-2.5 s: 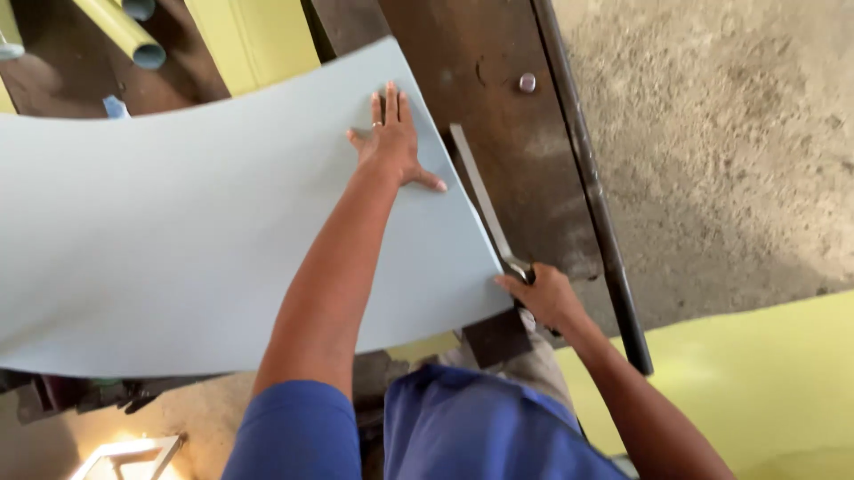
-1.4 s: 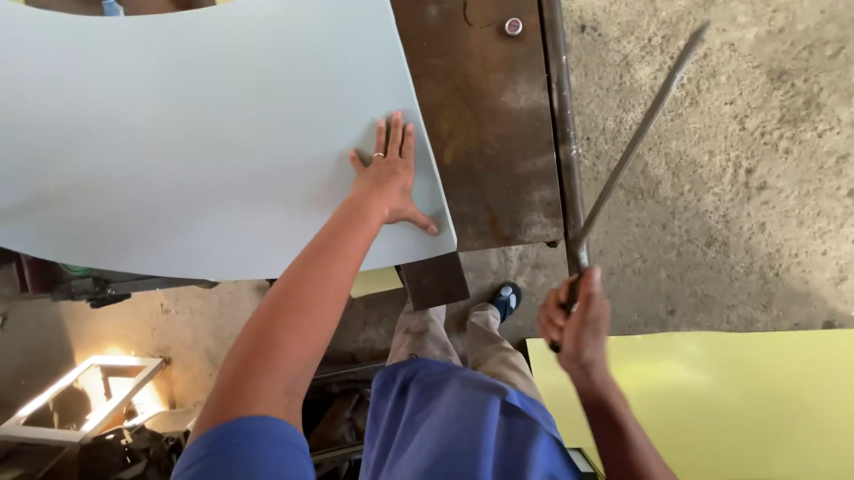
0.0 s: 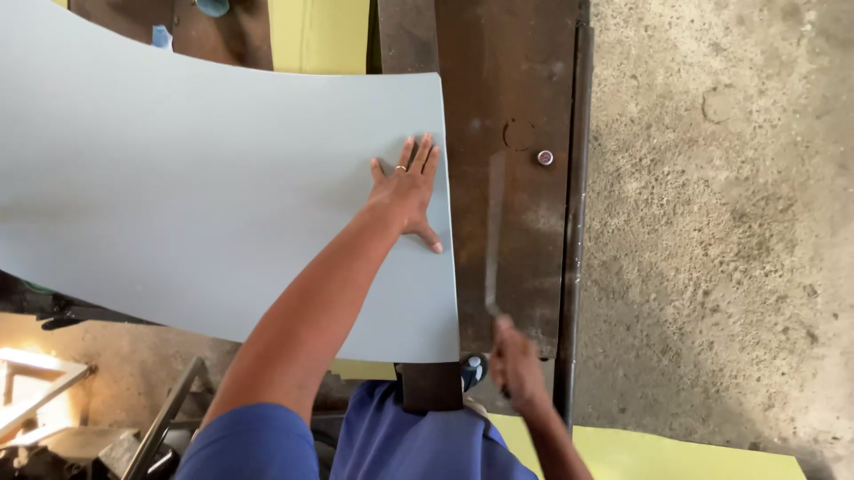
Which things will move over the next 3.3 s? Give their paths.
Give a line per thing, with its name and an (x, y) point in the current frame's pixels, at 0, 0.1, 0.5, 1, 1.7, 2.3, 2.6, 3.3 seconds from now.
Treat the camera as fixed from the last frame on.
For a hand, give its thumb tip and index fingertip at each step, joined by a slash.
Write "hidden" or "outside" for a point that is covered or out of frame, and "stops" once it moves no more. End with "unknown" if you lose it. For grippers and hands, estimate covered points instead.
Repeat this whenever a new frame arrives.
curved metal sheet, grey on one side and yellow on the other: (120, 180) (127, 169) (134, 153) (124, 161) (169, 168) (210, 200) (325, 244) (517, 319)
flat steel beating bar with black handle: (492, 264) (578, 203) (569, 191) (467, 166) (431, 171) hidden hidden hidden
left hand: (434, 253)/(435, 144) (435, 250)/(436, 139) (438, 243)/(439, 133) (437, 247)/(439, 138) (410, 179)/(393, 149) (208, 285)/(187, 309) (257, 326)/(268, 333) (386, 297)/(380, 315)
right hand: (502, 320)/(499, 349) (553, 294)/(533, 326) (553, 255)/(528, 285) (488, 215)/(487, 256) (420, 232)/(427, 243) (459, 259)/(461, 264) (642, 371)/(637, 376) outside

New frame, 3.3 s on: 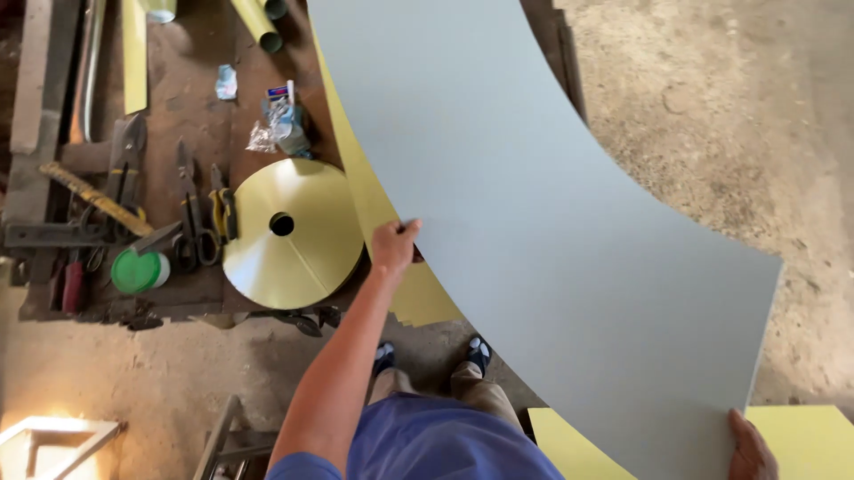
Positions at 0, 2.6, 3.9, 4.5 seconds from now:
curved metal sheet, grey on one side and yellow on the other: (527, 233) (127, 321) (277, 229) (304, 224)
flat steel beating bar with black handle: hidden (470, 214) (469, 194) (504, 255)
right hand: (736, 409)/(718, 402) (472, 242)/(474, 248) (493, 246)/(497, 244) (537, 305)/(534, 324)

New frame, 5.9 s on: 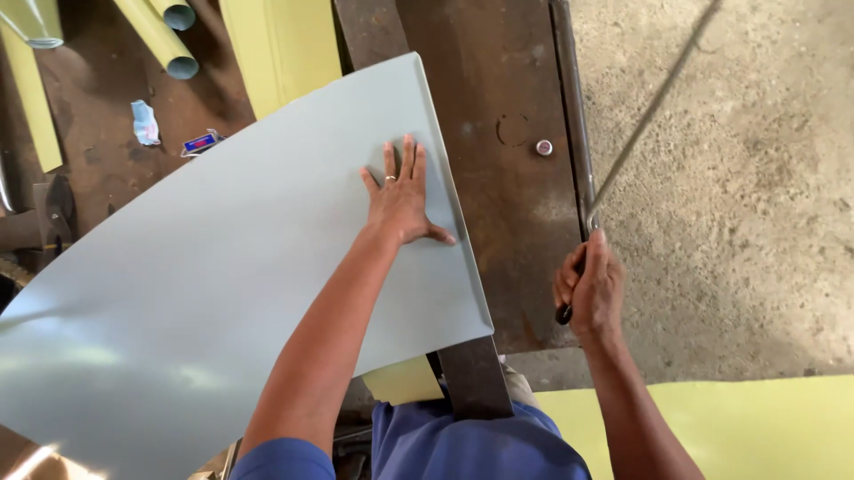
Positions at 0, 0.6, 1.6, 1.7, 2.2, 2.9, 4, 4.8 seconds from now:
curved metal sheet, grey on one side and yellow on the other: (227, 280) (215, 284) (192, 278) (191, 280) (182, 282) (182, 287) (186, 278) (174, 287)
flat steel beating bar with black handle: (630, 149) (459, 189) (470, 220) (462, 245) (455, 249) (467, 220) (456, 221) (440, 219)
left hand: (449, 249)/(415, 144) (447, 249)/(415, 145) (428, 245)/(400, 137) (426, 242)/(397, 134) (417, 232)/(397, 126) (412, 237)/(396, 132) (406, 231)/(388, 129) (400, 234)/(378, 131)
right hand: (578, 240)/(559, 276) (484, 228)/(490, 257) (498, 274)/(498, 298) (483, 297)/(492, 316) (471, 320)/(497, 333) (452, 300)/(469, 301) (452, 287)/(460, 280) (441, 296)/(455, 287)

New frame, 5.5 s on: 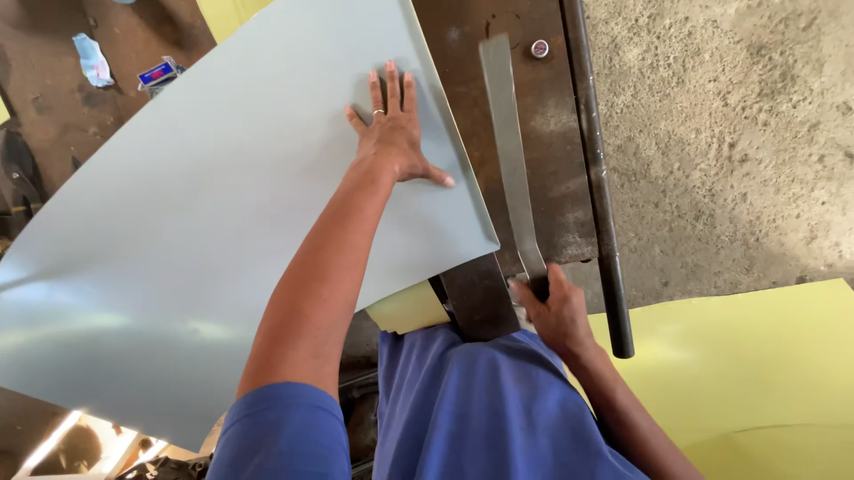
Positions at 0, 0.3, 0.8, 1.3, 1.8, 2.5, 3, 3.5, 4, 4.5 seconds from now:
curved metal sheet, grey on one side and yellow on the other: (207, 224) (214, 216) (212, 210) (223, 193) (215, 201) (227, 201) (263, 209) (246, 216) (242, 207) (241, 208)
flat steel beating bar with black handle: (516, 187) (497, 224) (496, 217) (530, 98) outside (566, 180) (534, 215) (507, 243) (579, 156) (565, 122)
left hand: (449, 185)/(403, 72) (445, 192)/(403, 68) (452, 194)/(413, 66) (454, 187)/(420, 60) (455, 189)/(420, 66) (455, 184)/(414, 64) (454, 183)/(403, 68) stops
right hand: (511, 282)/(538, 293) (518, 291)/(534, 307) (516, 283)/(536, 298) (527, 190)/(543, 215) (524, 72)/(535, 109) (569, 248)/(571, 274) (577, 307)/(588, 326) (557, 287)/(562, 311) (579, 217)/(578, 246) (557, 165)/(552, 200)

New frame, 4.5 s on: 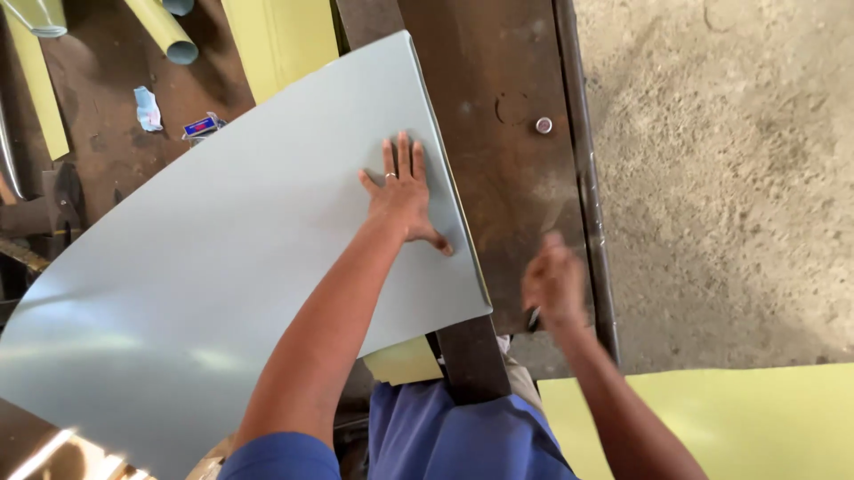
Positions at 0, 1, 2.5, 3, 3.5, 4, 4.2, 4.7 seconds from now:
curved metal sheet, grey on one side and yellow on the other: (227, 267) (256, 229) (261, 217) (263, 224) (265, 232) (264, 235) (276, 229) (256, 224)
flat steel beating bar with black handle: (555, 207) (500, 185) (505, 182) (547, 234) (523, 306) (573, 242) (524, 245) (537, 164)
left hand: (441, 258)/(407, 142) (468, 216)/(461, 94) (471, 210)/(470, 88) (458, 192)/(446, 73) (457, 188)/(456, 72) (461, 191)/(456, 76) (467, 191)/(448, 71) (471, 189)/(450, 67)
right hand: (545, 247)/(538, 278) (543, 235)/(535, 262) (549, 231)/(538, 246) (554, 306)/(553, 332) (556, 364)/(567, 383) (561, 321)/(568, 345) (549, 303)/(557, 322) (538, 242)/(547, 267)

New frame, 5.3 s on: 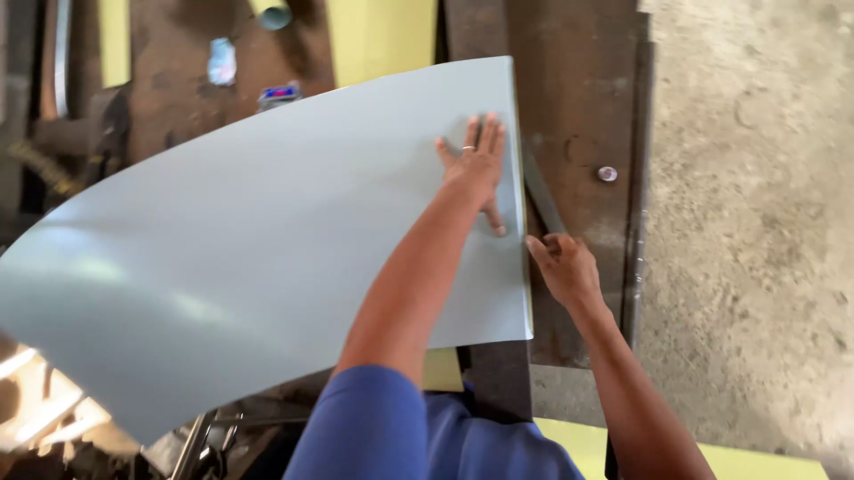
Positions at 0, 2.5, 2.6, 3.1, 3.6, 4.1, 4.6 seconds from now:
curved metal sheet, grey on one side and yellow on the other: (260, 247) hidden hidden (231, 238) (313, 274) (338, 308) (187, 324)
flat steel beating bar with black handle: (544, 207) (439, 257) (439, 257) hidden hidden hidden hidden
left hand: (491, 240)/(494, 127) (455, 300)/(470, 315) (409, 293)/(424, 307) (217, 336)/(249, 333) (157, 415)/(173, 419) (120, 471)/(121, 452) outside

